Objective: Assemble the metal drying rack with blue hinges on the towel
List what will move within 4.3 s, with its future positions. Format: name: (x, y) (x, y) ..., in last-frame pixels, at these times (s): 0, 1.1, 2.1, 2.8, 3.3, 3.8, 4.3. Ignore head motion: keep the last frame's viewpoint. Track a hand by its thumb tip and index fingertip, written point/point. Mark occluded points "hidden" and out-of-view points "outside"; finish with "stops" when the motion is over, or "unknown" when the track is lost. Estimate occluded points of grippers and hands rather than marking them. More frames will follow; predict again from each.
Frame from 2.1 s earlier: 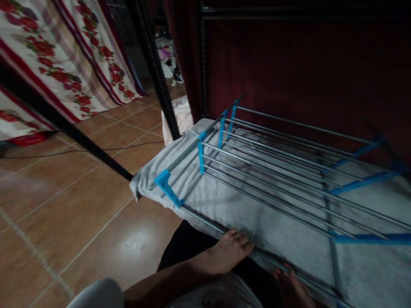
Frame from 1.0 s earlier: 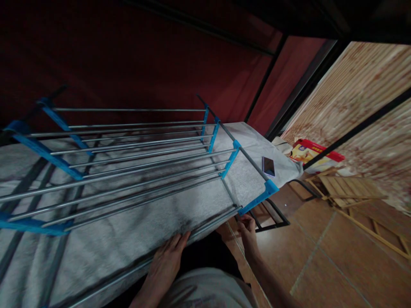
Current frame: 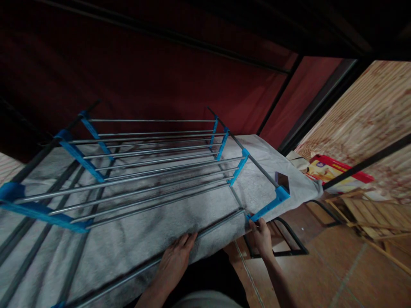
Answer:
left hand: (181, 249)/(196, 234) (194, 243)/(198, 231) (202, 243)/(209, 235) (207, 246)/(215, 237) stops

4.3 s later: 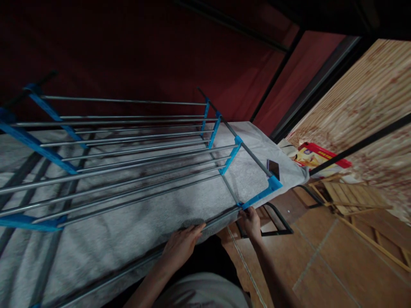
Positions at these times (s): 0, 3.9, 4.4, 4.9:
metal drying rack with blue hinges: (151, 172) (159, 175) (155, 171) (151, 167)
left hand: (198, 236)/(206, 226) outside unknown
right hand: (243, 212)/(242, 213) (240, 215)/(241, 213) (229, 225)/(226, 223) (222, 184)/(223, 175)

